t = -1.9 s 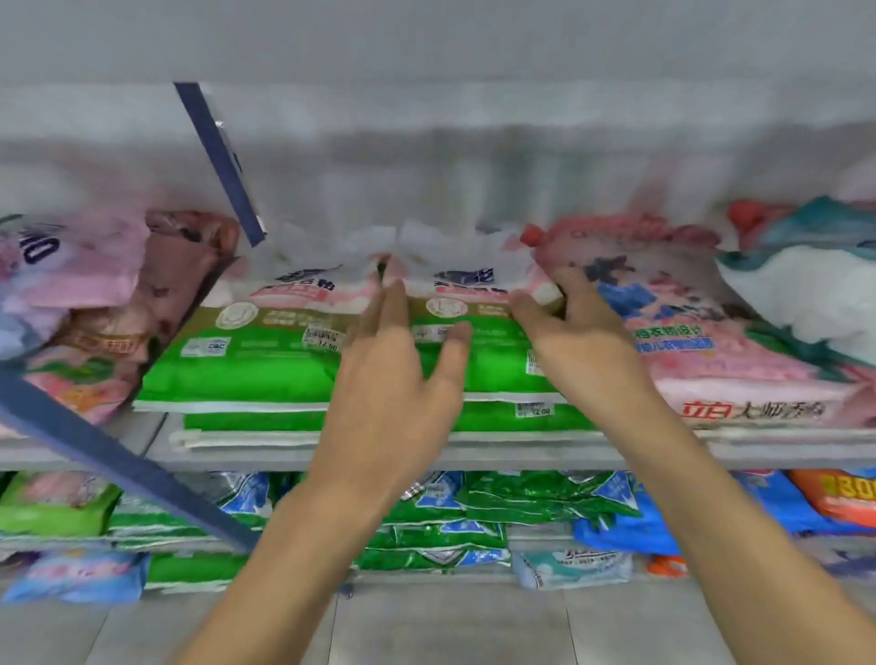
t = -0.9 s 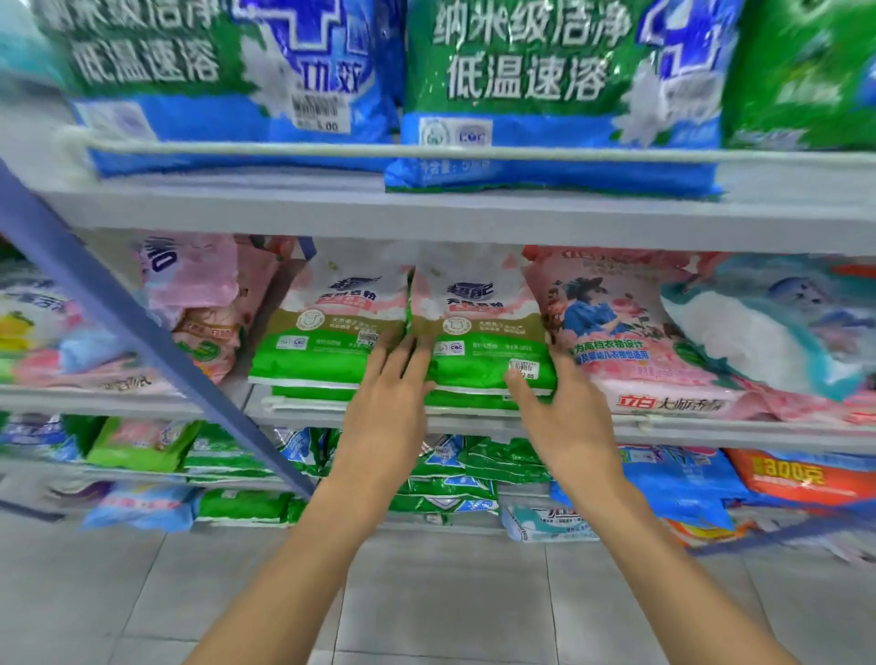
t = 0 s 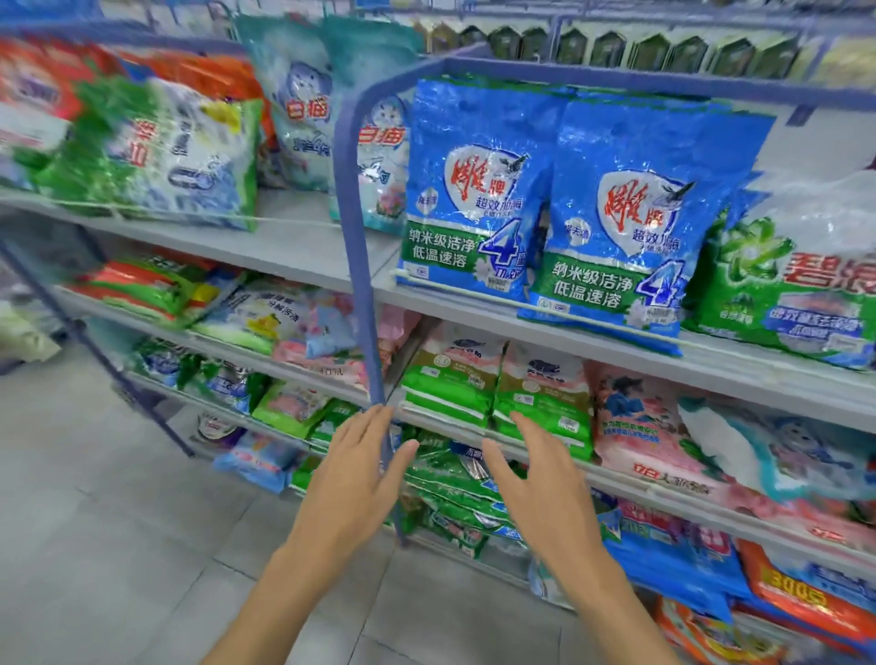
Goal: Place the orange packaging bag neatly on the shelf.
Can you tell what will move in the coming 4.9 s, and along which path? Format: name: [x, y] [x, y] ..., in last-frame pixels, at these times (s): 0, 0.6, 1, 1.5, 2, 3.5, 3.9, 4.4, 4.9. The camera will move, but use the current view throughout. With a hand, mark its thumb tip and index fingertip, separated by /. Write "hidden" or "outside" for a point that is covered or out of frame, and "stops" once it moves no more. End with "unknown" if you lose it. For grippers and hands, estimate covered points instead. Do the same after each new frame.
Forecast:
green and white Baimao detergent bag: [157, 151] [157, 151] [157, 151] [157, 151] [157, 151] [88, 73] [75, 80] [40, 122] [24, 211]
left hand: [416, 438]/[391, 403] [133, 359]/[136, 321] [57, 309]/[69, 282] [85, 226]/[93, 206] [84, 170]/[89, 155] [62, 124]/[21, 116] [43, 95]/[107, 132] outside/[50, 114] outside/[43, 195]
right hand: [486, 440]/[514, 403] [222, 347]/[266, 321] [134, 288]/[186, 259] [145, 211]/[185, 192] [168, 163]/[202, 147] [132, 74]/[189, 83] [123, 122]/[138, 110] [90, 122]/[86, 130] [69, 196]/[115, 209]

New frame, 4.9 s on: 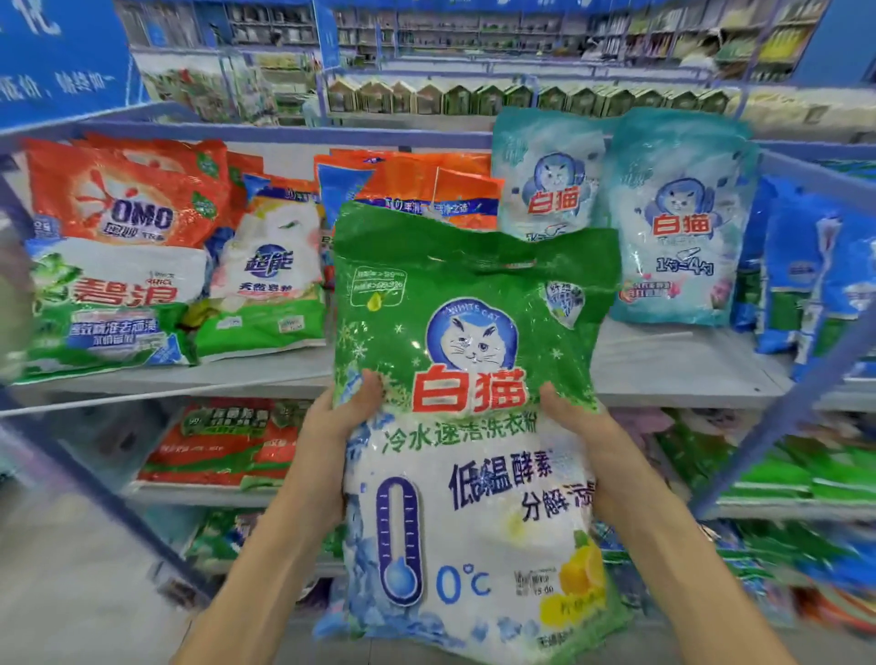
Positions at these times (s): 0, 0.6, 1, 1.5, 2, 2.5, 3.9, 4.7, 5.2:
green and white Baimao detergent bag: [472, 432] [548, 652] outside [485, 528] [461, 414] [470, 415] [473, 401] stops
red and green OMO detergent bag: [278, 446] [278, 446] [278, 446] [278, 446] [278, 446] [278, 446] [278, 446] [285, 468] [222, 450]
left hand: [394, 377]/[393, 389] [487, 581]/[446, 578] [495, 658]/[481, 631] [457, 491]/[421, 467] [434, 378]/[420, 376] [456, 429]/[427, 404] [314, 434]/[277, 418] [276, 465]/[271, 470] [187, 472]/[209, 436]
right hand: [530, 391]/[516, 384] [619, 596]/[589, 571] [568, 625]/[572, 612] [513, 509]/[517, 488] [478, 387]/[484, 393] [501, 393]/[521, 406] [377, 432]/[393, 426] [320, 449]/[316, 448] [253, 427]/[269, 414]

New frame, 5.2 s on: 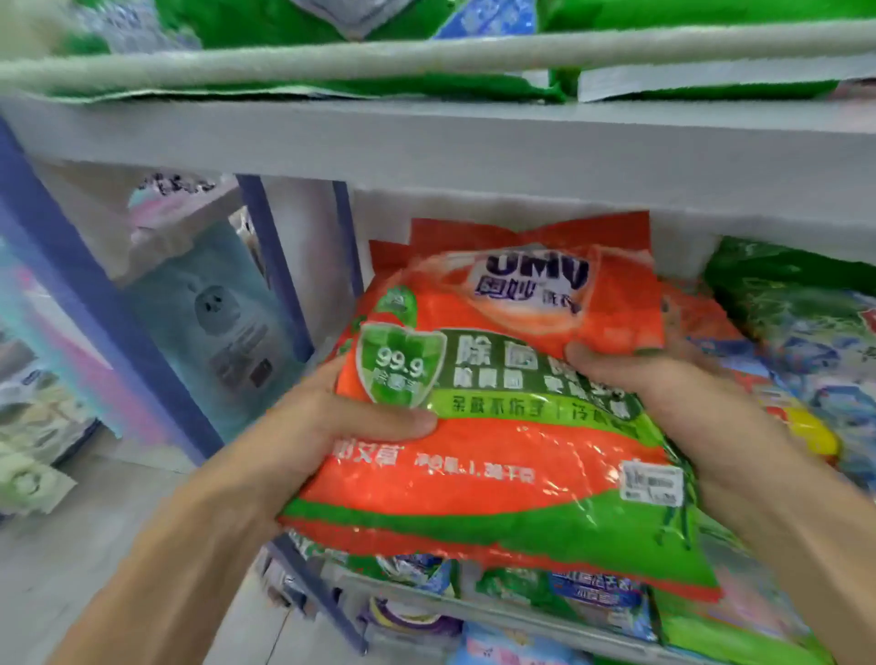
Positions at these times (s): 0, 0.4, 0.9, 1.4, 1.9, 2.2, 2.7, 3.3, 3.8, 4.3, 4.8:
red and green OMO detergent bag: [500, 398] [402, 357] [400, 350] [394, 343] [388, 349] stops
orange and blue OMO detergent bag: [739, 363] [739, 363] [739, 363] [739, 363] [739, 363] [671, 369] [702, 413] hidden hidden hidden hidden
left hand: [436, 440]/[460, 362] [359, 347]/[337, 380] [333, 345]/[308, 349] [416, 373]/[404, 341] [565, 376]/[548, 405] [606, 370]/[586, 376] [617, 395]/[600, 418] [742, 564]/[663, 470] unknown
right hand: [560, 353]/[578, 333] [449, 326]/[490, 313] [479, 350]/[501, 309] [465, 397]/[478, 330] [704, 375]/[741, 393] [695, 363]/[737, 387] [694, 406]/[714, 396] outside unknown

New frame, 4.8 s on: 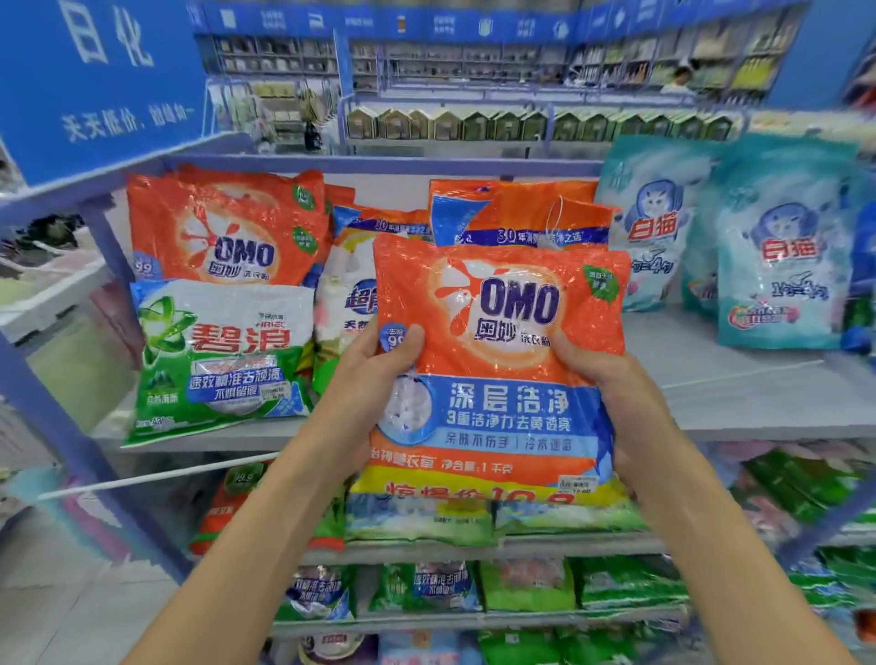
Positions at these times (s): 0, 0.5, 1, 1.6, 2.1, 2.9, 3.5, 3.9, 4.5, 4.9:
orange and blue OMO detergent bag: [495, 373] [536, 261] [546, 301] [553, 302] [556, 290] stops
white and green Chaoneng soap powder bag: [348, 308] [348, 308] [348, 308] [348, 308] [379, 313] [374, 282] [444, 338] [572, 467] outside outside
left hand: [422, 326]/[427, 315] [483, 244]/[479, 225] [495, 277]/[490, 264] [481, 312]/[465, 288] [370, 326]/[338, 303] [325, 272]/[331, 277] [376, 294]/[400, 310] [552, 411]/[539, 398] [764, 578]/[751, 568] outside
right hand: [546, 333]/[538, 326] [570, 252]/[578, 241] [579, 284]/[584, 277] [608, 266]/[636, 243] [411, 308]/[421, 258] [380, 225]/[376, 224] [463, 289]/[459, 274] [604, 413]/[579, 392] outside outside

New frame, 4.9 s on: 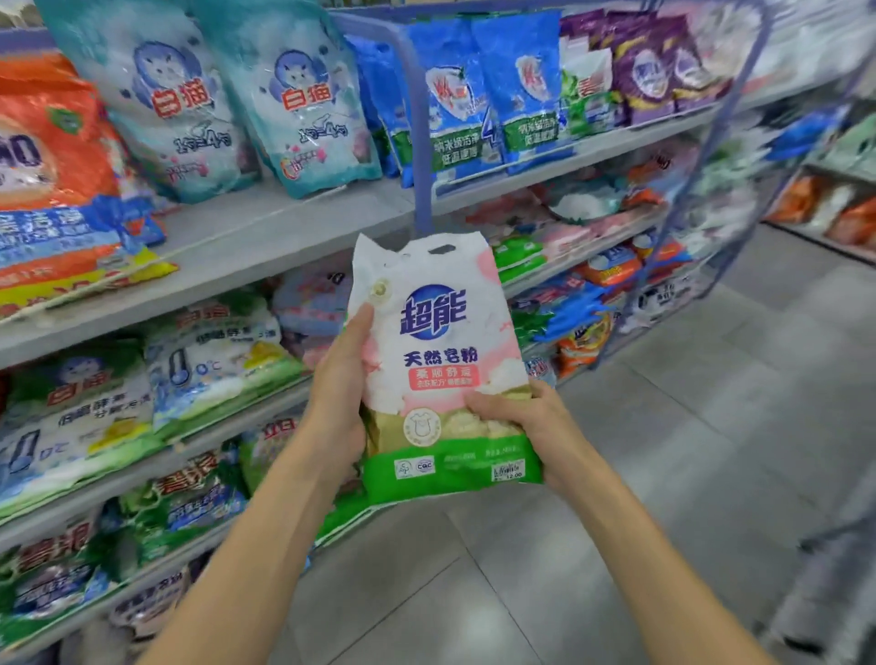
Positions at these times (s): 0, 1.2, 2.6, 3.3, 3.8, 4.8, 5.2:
white and green Chaoneng soap powder bag: [441, 363] [562, 263] [501, 231] [502, 230] [499, 237] stops
left hand: [377, 312]/[398, 313] [569, 261]/[536, 260] [492, 222]/[476, 220] [491, 235]/[477, 233] [516, 249]/[490, 241] [435, 351]/[401, 353] [369, 339]/[338, 337]
right hand: [458, 414]/[470, 389] [587, 262]/[576, 252] [518, 217]/[511, 220] [523, 223]/[517, 226] [535, 230]/[533, 236] [465, 301]/[451, 295] [407, 306]/[407, 290]

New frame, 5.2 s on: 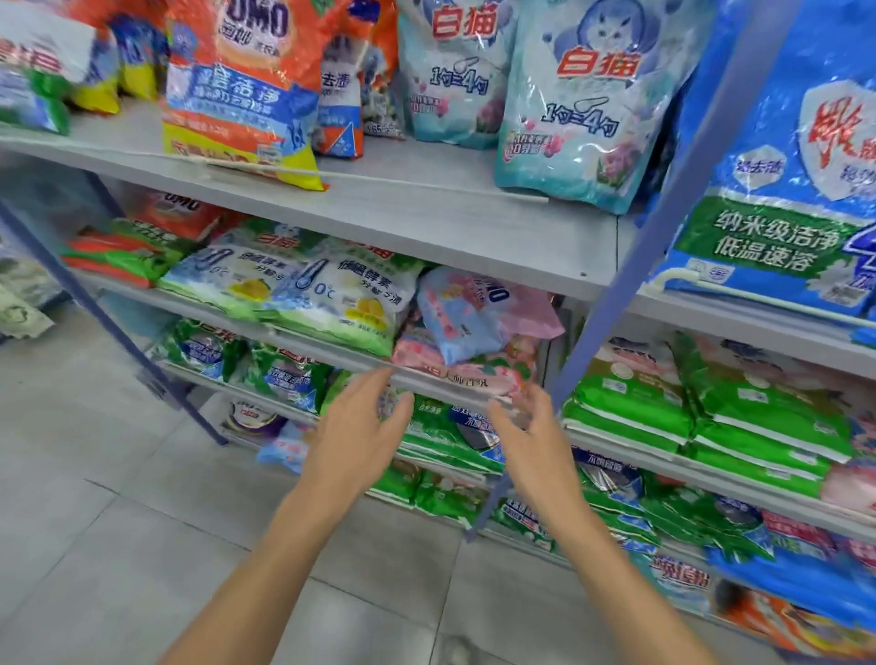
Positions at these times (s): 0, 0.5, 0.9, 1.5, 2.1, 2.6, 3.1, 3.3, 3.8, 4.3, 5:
orange and blue OMO detergent bag: [246, 82] [246, 82] [246, 82] [246, 82] [246, 82] [246, 82] [246, 82] [246, 82] [259, 70] [230, 54] [177, 45]
teal Baimao detergent pouch: [595, 82] [595, 82] [595, 82] [595, 82] [600, 95] [599, 93] [608, 85] [609, 94] [609, 94] [609, 94] hidden
left hand: [408, 391]/[393, 360] [369, 349]/[360, 327] [355, 278]/[363, 254] [377, 129]/[386, 116] [541, 158]/[535, 120] [524, 149]/[512, 108] [449, 111]/[446, 85] [310, 87]/[313, 69] [192, 119]/[192, 78] [156, 100]/[153, 54] [122, 77]/[106, 43]
right hand: [491, 393]/[525, 372] [461, 353]/[485, 344] [434, 306]/[448, 302] [479, 143]/[517, 152] [577, 158]/[631, 153] [562, 120]/[615, 136] [493, 142]/[544, 132] [380, 128]/[422, 117] [212, 128]/[299, 100] [206, 119]/[238, 75] [156, 84]/[172, 55]

